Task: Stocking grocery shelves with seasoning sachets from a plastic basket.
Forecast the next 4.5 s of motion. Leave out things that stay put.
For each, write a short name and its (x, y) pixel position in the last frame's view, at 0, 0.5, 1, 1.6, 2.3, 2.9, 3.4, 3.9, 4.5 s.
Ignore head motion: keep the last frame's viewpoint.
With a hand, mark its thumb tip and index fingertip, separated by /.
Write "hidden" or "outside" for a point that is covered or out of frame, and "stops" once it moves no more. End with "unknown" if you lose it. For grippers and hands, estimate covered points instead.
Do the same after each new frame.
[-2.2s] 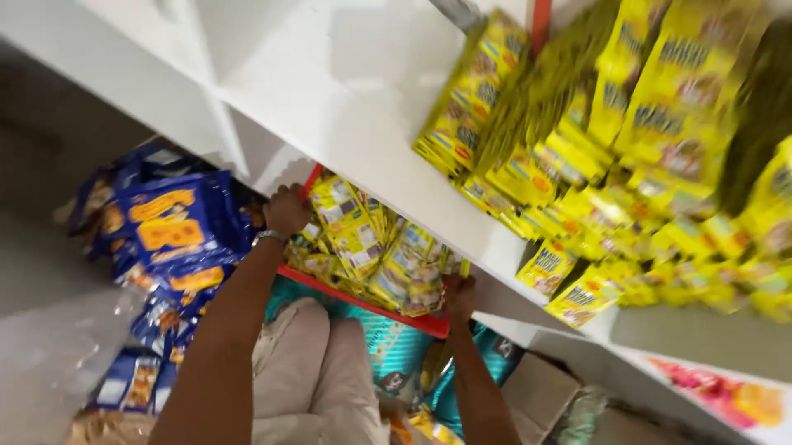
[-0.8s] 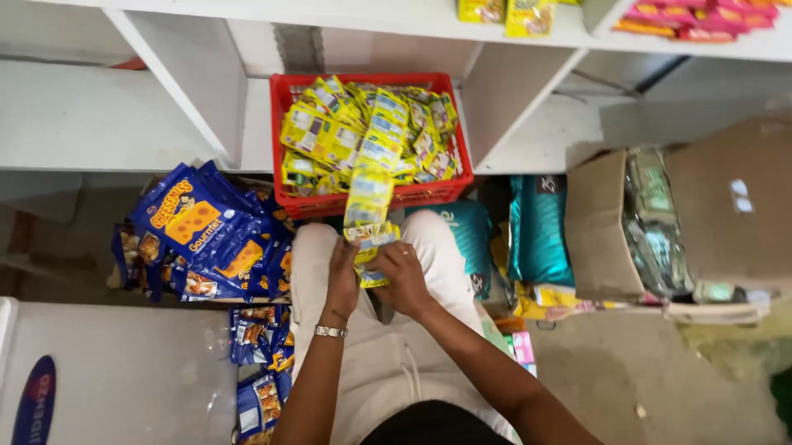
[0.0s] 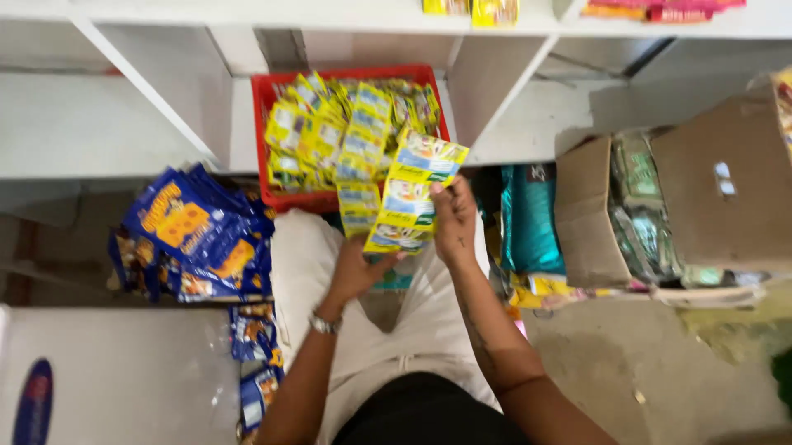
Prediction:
yellow and blue Knorr sachet strip: (402, 216) (362, 170) (349, 180) (418, 175) (349, 184) (265, 141) (180, 40) outside outside
left hand: (403, 261)/(395, 240) (334, 212)/(327, 200) (323, 176)/(318, 173) (349, 257)/(351, 255) (337, 141)/(316, 136) (263, 157)/(230, 121) (241, 110)/(188, 29) (226, 50)/outside (236, 8)/outside
right hand: (429, 190)/(429, 184) (379, 167)/(384, 153) (352, 206)/(347, 190) (487, 111)/(482, 101) (381, 163)/(353, 154) (288, 125)/(285, 93) (274, 106)/(269, 59) (287, 98)/(269, 56) (292, 92)/(279, 54)

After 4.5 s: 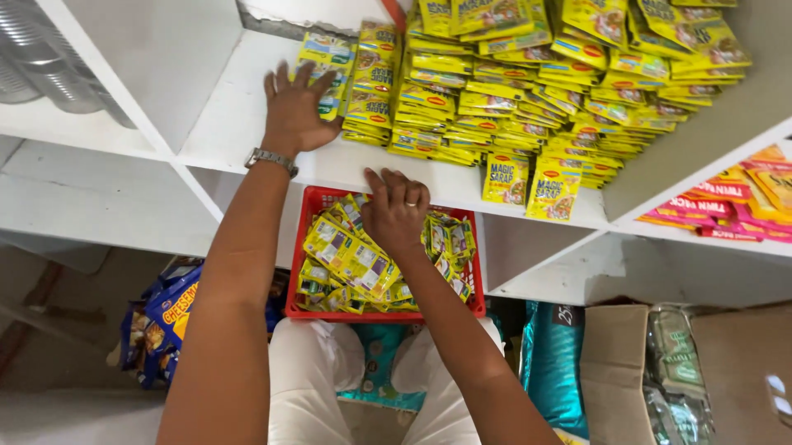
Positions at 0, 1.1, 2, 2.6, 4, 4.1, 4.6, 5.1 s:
yellow and blue Knorr sachet strip: (322, 72) (330, 105) stops
long yellow and purple Knorr sachet strip: (350, 256) (350, 256) (369, 292) (405, 330) (386, 315) (384, 308) (365, 280) (248, 288)
left hand: (340, 124)/(332, 74) (343, 327)/(343, 307) (342, 274)/(348, 249) (355, 351)/(391, 372) (353, 287)/(345, 281) (353, 274)/(344, 270) (360, 282)/(366, 261) (142, 276)/(171, 234)
right hand: (370, 199)/(370, 171) (378, 298)/(390, 268) (387, 344)/(405, 318) (431, 270)/(423, 259) (402, 339)/(407, 270) (411, 332)/(397, 277) (376, 278)/(378, 259) (382, 332)/(381, 310)

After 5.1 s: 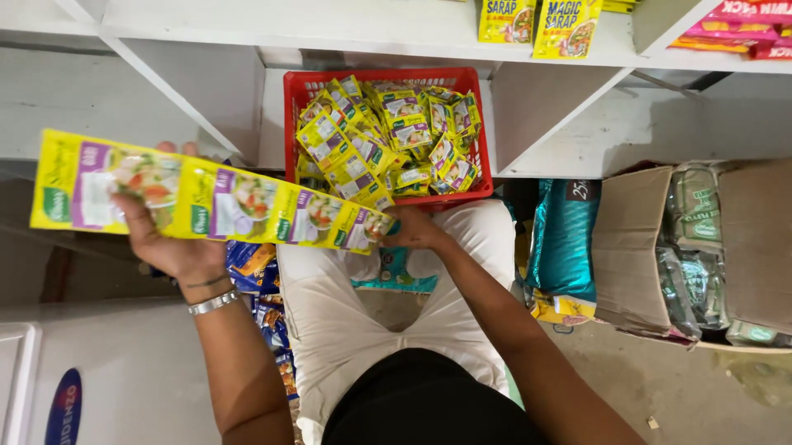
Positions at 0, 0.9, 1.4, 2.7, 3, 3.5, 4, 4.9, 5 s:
long yellow and purple Knorr sachet strip: (229, 201) (343, 181) (326, 191) (351, 220) (369, 221) (361, 186) (296, 23) outside outside
left hand: (110, 201)/(132, 155) (367, 220)/(362, 189) (279, 166)/(307, 147) (336, 212)/(357, 210) (337, 209)/(357, 198) (359, 205)/(348, 182) (268, 40)/outside (256, 33)/outside (251, 23)/outside
right hand: (382, 244)/(379, 224) (350, 165)/(364, 123) (342, 218)/(340, 170) (383, 243)/(374, 238) (396, 228)/(391, 227) (383, 214)/(384, 172) (368, 98)/(371, 62) (373, 88)/(367, 60) (372, 88)/(366, 60)

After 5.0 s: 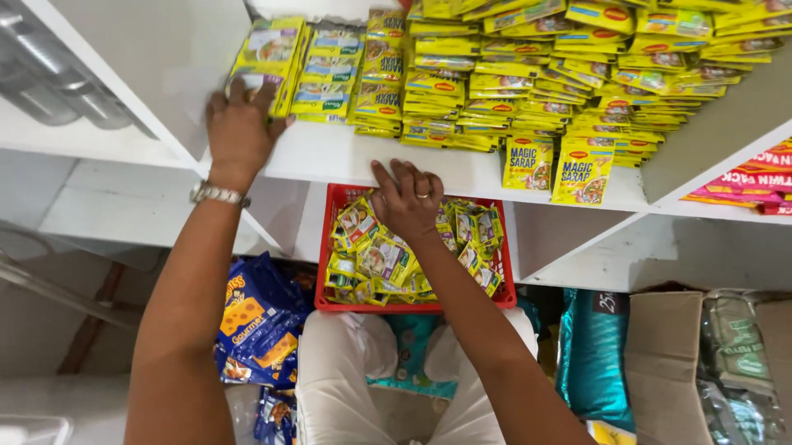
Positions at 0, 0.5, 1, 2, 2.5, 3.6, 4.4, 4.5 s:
long yellow and purple Knorr sachet strip: (266, 66) (231, 100) stops
short yellow and purple Knorr sachet strip: hidden hidden hidden (390, 209) (412, 201) (331, 274) (272, 99) (282, 61)
left hand: (290, 127)/(272, 87) (320, 170)/(299, 140) (378, 301)/(378, 290) (351, 321)/(350, 306) (368, 315)/(368, 302) (325, 271)/(293, 251) (249, 104)/(248, 85) (255, 56)/(257, 40)
right hand: (382, 185)/(377, 163) (397, 200)/(390, 183) (408, 264)/(423, 246) (385, 243)/(391, 238) (434, 198)/(434, 194) (353, 237)/(351, 229) (346, 198)/(349, 183) (342, 198)/(345, 178)

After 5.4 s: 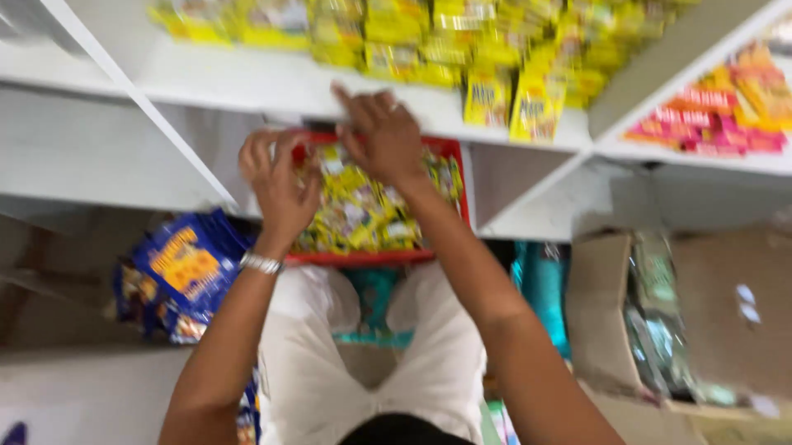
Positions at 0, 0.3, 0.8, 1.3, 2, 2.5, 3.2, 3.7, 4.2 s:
left hand: (312, 159)/(300, 136) (298, 271)/(291, 264) (294, 296)/(292, 292) (332, 286)/(334, 281) (324, 317)/(324, 316) (325, 385)/(319, 378) (452, 258)/(453, 255) (440, 260)/(441, 262) (433, 250)/(433, 251)
right hand: (345, 131)/(341, 93) (471, 203)/(474, 196) (403, 272)/(400, 269) (388, 279)/(383, 279) (385, 305)/(382, 310) (388, 350)/(389, 349) (523, 267)/(519, 257) (513, 270)/(506, 269) (496, 258)/(487, 256)

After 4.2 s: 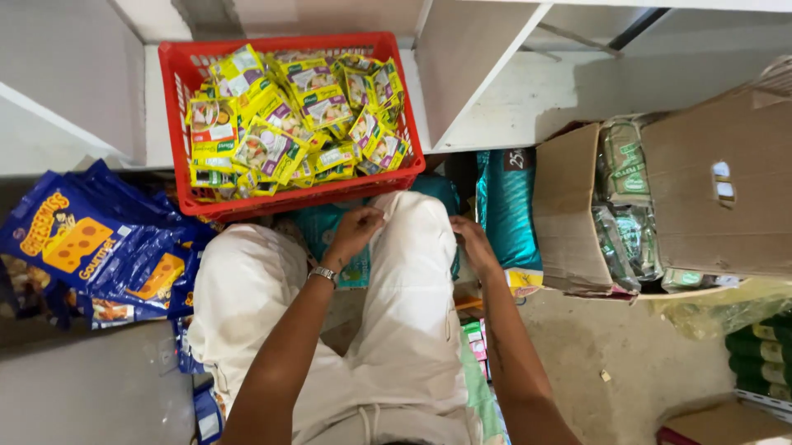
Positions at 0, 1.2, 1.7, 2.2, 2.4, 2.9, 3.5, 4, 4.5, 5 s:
yellow and purple Knorr sachet strip: hidden (383, 140) (383, 140) (356, 111) (342, 112) (233, 164) (155, 144) (64, 211) (114, 222) (80, 224)
left hand: (382, 221)/(383, 221) (360, 277)/(357, 264) (307, 298)/(305, 281) (301, 243)/(300, 231) (296, 200)/(285, 179) (217, 148)/(211, 128) (130, 112)/(131, 89) outside (107, 217)/(108, 190) (92, 204)/(104, 192)
right hand: (453, 226)/(443, 223) (455, 263)/(451, 259) (398, 125)/(401, 106) (393, 120)/(390, 108) (390, 108)/(382, 90) (302, 143)/(274, 127) (259, 198)/(250, 143) (289, 173)/(275, 155) (198, 157)/(177, 138) (157, 182)/(128, 138)

